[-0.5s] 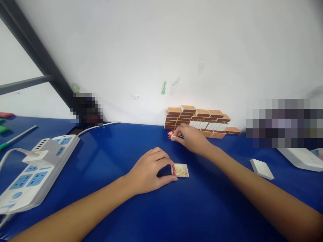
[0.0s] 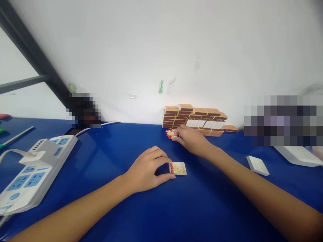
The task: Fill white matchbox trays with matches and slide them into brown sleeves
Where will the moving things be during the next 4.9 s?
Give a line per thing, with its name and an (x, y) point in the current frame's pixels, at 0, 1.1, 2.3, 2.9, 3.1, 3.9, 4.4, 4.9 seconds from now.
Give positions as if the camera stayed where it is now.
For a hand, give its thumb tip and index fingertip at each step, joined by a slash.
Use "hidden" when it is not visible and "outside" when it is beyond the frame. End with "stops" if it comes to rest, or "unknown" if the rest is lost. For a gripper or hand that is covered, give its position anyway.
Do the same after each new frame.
white matchbox tray: (178, 169) (178, 166) (178, 167) (179, 168) (180, 171) (181, 177) (182, 173) (182, 170)
small bunch of matches: (174, 136) (192, 152) (188, 157) (182, 166) (181, 168) hidden hidden hidden
left hand: (176, 177)/(174, 165) (176, 174)/(174, 162) (176, 176)/(175, 163) (177, 176)/(175, 163) (178, 178)/(176, 166) (182, 185)/(179, 172) (180, 181)/(178, 168) (179, 177)/(179, 163)
right hand: (174, 137)/(177, 138) (193, 152)/(193, 154) (191, 157)/(190, 158) (187, 165)/(186, 167) (184, 168)/(183, 170) (181, 175)/(179, 178) (184, 170)/(182, 172) (185, 164)/(183, 159)

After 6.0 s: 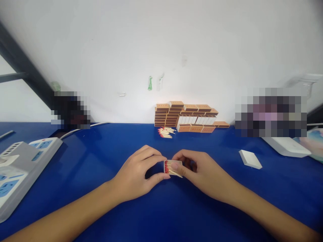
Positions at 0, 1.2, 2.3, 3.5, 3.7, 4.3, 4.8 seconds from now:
small bunch of matches: hidden (167, 135) (170, 163) (169, 163) (170, 165) hidden hidden
right hand: (170, 165)/(172, 168) (167, 139)/(167, 139) (170, 162)/(171, 163) (171, 164)/(173, 166) stops

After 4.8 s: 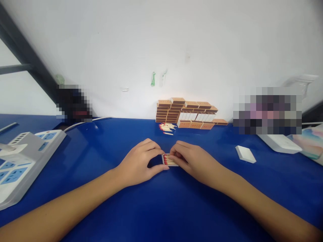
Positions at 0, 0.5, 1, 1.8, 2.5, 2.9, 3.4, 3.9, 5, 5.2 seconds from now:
white matchbox tray: (171, 160) (171, 160) (171, 159) (169, 149) (169, 156) (166, 152) (167, 154) (168, 155) (170, 158) (170, 158)
single red-tipped match: (168, 134) (168, 134) (168, 134) (168, 134) (168, 134) (168, 135) (168, 151) hidden hidden hidden
left hand: (169, 168)/(167, 157) (169, 167)/(168, 155) (169, 167)/(167, 156) (167, 156)/(165, 146) (167, 162)/(166, 151) (165, 157)/(162, 149) (166, 159)/(164, 150) (166, 160)/(164, 150) (168, 164)/(167, 153) (168, 164)/(167, 153)
right hand: (171, 155)/(173, 159) (172, 152)/(173, 154) (175, 151)/(163, 142) (171, 144)/(171, 146) (171, 136)/(170, 136) (172, 134)/(174, 137) (172, 151)/(172, 153) (172, 152)/(173, 156) (172, 155)/(174, 157) (173, 155)/(174, 157)

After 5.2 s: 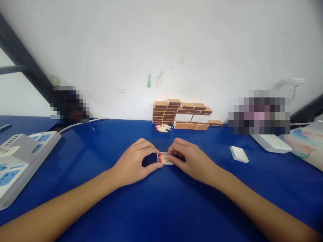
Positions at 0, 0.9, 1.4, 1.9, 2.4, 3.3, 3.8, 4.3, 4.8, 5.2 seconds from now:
small bunch of matches: hidden hidden hidden hidden (161, 130) (164, 154) hidden hidden hidden hidden
right hand: (168, 156)/(170, 158) (170, 152)/(167, 151) (174, 143)/(175, 147) (174, 141)/(175, 145) (163, 131)/(164, 133) (166, 156)/(168, 159) (168, 157)/(171, 160) (168, 157)/(171, 160) (167, 155)/(167, 158) (169, 156)/(170, 158)

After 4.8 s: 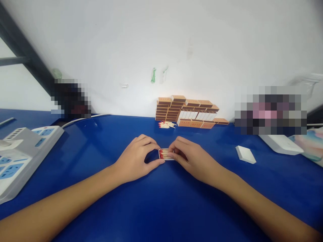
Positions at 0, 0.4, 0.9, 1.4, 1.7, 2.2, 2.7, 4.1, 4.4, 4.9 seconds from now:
left hand: (164, 161)/(162, 152) (164, 161)/(163, 152) (164, 161)/(163, 152) (165, 161)/(164, 152) (166, 164)/(165, 154) (168, 166)/(167, 157) (166, 166)/(166, 158) (166, 162)/(164, 152) stops

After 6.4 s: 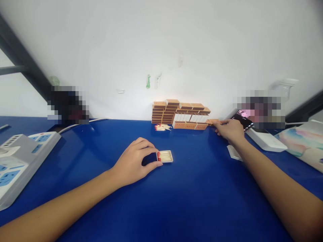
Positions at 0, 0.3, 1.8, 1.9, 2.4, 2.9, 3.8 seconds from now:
white matchbox tray: (165, 157) (164, 156) (159, 142) (159, 143) hidden hidden hidden
brown matchbox sleeve: (213, 122) (222, 113) (172, 139) (170, 140) (163, 159) (159, 130) (162, 97)
left hand: (162, 163)/(161, 153) (162, 162)/(161, 153) (155, 148)/(154, 138) (156, 150)/(155, 139) (166, 175)/(162, 144) (153, 140)/(152, 130) (159, 104)/(153, 103)
right hand: (215, 123)/(215, 128) (225, 114)/(227, 116) (177, 134)/(183, 146) (175, 135)/(181, 147) (163, 155)/(152, 150) (170, 143)/(167, 132) (174, 138)/(177, 143)

